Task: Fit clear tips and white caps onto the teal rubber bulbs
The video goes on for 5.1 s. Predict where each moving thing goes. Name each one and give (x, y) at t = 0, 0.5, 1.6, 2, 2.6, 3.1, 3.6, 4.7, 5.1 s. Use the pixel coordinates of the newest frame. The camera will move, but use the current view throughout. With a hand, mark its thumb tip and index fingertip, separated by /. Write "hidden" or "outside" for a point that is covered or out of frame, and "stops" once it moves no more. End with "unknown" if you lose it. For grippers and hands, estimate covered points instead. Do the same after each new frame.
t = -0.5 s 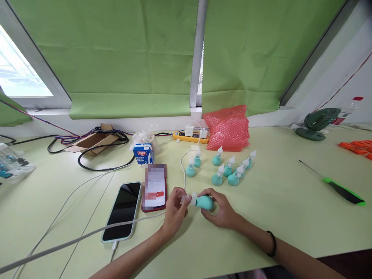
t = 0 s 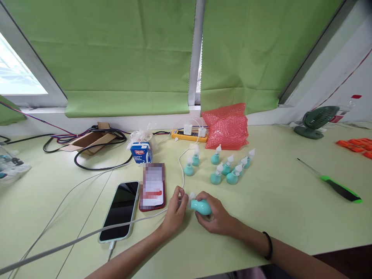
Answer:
teal rubber bulb: (202, 207) (198, 209) (213, 192) (214, 195) stops
clear plastic tip: (188, 204) (186, 207) (201, 187) (203, 187) (201, 191) (197, 193) stops
left hand: (187, 194)/(185, 200) (182, 198)/(182, 201) (193, 204)/(196, 186) (192, 209)/(202, 198) (185, 193)/(185, 191) (187, 191)/(187, 189) (189, 193)/(191, 190) (191, 193)/(194, 198) (191, 195)/(193, 195)
right hand: (200, 214)/(197, 202) (191, 213)/(191, 206) (205, 189)/(205, 189) (206, 188)/(204, 192) (205, 190)/(202, 196) (202, 198)/(201, 194) (204, 201)/(201, 193) (207, 203)/(200, 193) (203, 201)/(199, 194)

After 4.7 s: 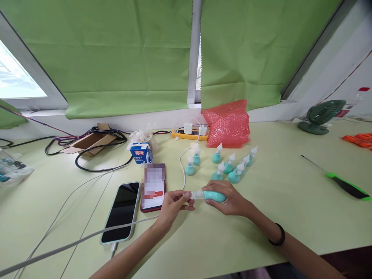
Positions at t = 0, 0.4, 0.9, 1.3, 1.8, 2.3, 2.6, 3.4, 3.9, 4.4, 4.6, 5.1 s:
teal rubber bulb: (214, 197) (213, 196) (210, 203) (210, 205) (210, 206) (209, 209) (203, 223) (205, 167) stops
clear plastic tip: (199, 195) (198, 195) (197, 197) (197, 198) (196, 199) (196, 202) (197, 208) (205, 160) (207, 160) stops
white cap: (191, 195) (189, 195) (188, 195) (188, 195) (188, 197) (188, 197) (191, 199) hidden hidden hidden (210, 156) (210, 156)
teal rubber bulb: (189, 170) (189, 170) (189, 170) (189, 170) (189, 170) (189, 170) (189, 170) (189, 170) (189, 170) (186, 177) (189, 206) (190, 211)
clear plastic tip: (190, 164) (190, 164) (190, 164) (190, 164) (190, 164) (190, 164) (190, 164) (190, 164) (190, 163) (189, 171) (194, 194) (197, 198)
white cap: (191, 159) (191, 159) (191, 159) (191, 159) (191, 159) (191, 159) (191, 159) (191, 159) (191, 158) (191, 167) (197, 186) (200, 190)
left hand: (192, 193)/(195, 198) (192, 195)/(194, 195) (188, 193)/(192, 202) (189, 195)/(192, 209) (189, 198)/(192, 210) (188, 197)/(190, 213) (185, 193)/(194, 205) (197, 213)/(204, 205) (198, 214)/(205, 206) (190, 209)/(190, 197) (193, 209)/(189, 193) (198, 208)/(198, 209)
right hand: (208, 202)/(201, 193) (204, 201)/(201, 194) (201, 196)/(201, 203) (201, 198)/(202, 206) (201, 200)/(202, 207) (200, 200)/(201, 207) (200, 214)/(197, 210) (205, 163)/(200, 158) (193, 160)/(193, 150) (189, 173)/(187, 169) (195, 189)/(194, 186) (200, 182)/(201, 189)

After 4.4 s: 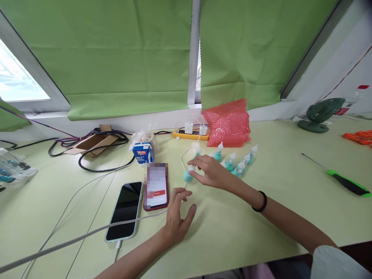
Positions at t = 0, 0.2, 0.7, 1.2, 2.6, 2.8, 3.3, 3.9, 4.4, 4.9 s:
teal rubber bulb: (188, 176) (191, 203) (193, 209) (191, 212) (197, 196) (200, 201) (202, 206) (200, 204) stops
clear plastic tip: (191, 170) (196, 192) (199, 196) (198, 196) (199, 186) (201, 190) (204, 193) stops
white cap: (192, 166) (199, 184) (202, 188) (200, 188) (203, 186) (205, 187) (206, 190) stops
left hand: (192, 207)/(192, 196) (195, 207)/(191, 191) (200, 206)/(200, 207) (196, 203)/(199, 206) (201, 188)/(202, 189) (199, 183)/(202, 185) (204, 183)/(205, 186) (200, 181)/(200, 185) stops
right hand: (191, 172)/(189, 168) (197, 187)/(196, 184) (201, 180)/(202, 188) (199, 180)/(202, 190) (200, 186)/(199, 185) (203, 185)/(201, 181) (205, 187)/(204, 186) (202, 181)/(201, 184) (203, 184)/(203, 187) (202, 186)/(200, 181)

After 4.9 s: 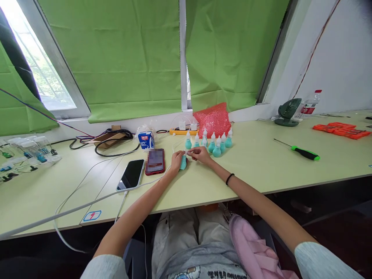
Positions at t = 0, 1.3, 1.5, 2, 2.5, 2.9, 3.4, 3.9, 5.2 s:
left hand: (186, 152)/(187, 156) (186, 150)/(187, 152) (186, 151)/(188, 152) (187, 151)/(189, 151) stops

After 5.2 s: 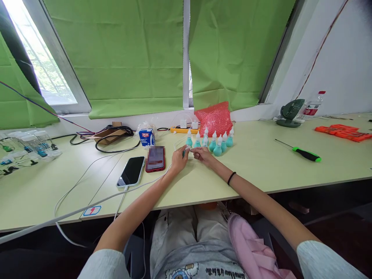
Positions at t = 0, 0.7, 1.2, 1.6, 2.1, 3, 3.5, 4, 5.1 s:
teal rubber bulb: (183, 154) (182, 153) (182, 153) (182, 154) (184, 154) (186, 156) (185, 156) hidden (187, 162)
white cap: (190, 149) (189, 149) (189, 149) (189, 149) (190, 150) (191, 153) (191, 159) (190, 160) hidden
right hand: (191, 150)/(193, 152) (190, 151)/(189, 151) (190, 151)/(190, 153) (190, 151)/(190, 153) (190, 152)/(191, 154) (191, 155)/(192, 157) (191, 161)/(192, 162) (192, 161)/(190, 161) (189, 149)/(191, 154)

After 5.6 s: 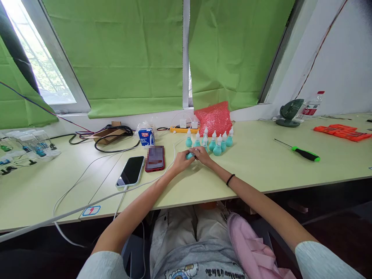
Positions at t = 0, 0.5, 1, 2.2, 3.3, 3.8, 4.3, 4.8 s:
teal rubber bulb: (189, 156) (190, 157) (184, 149) stops
clear plastic tip: (194, 153) (193, 154) (193, 155) (191, 162) (192, 161) (190, 160) stops
left hand: (193, 157)/(194, 158) (193, 160)/(193, 161) (188, 150)/(188, 147) (184, 152)/(184, 144) (194, 164)/(193, 159) (192, 162)/(193, 159) (192, 160)/(193, 158) (191, 159)/(192, 158)

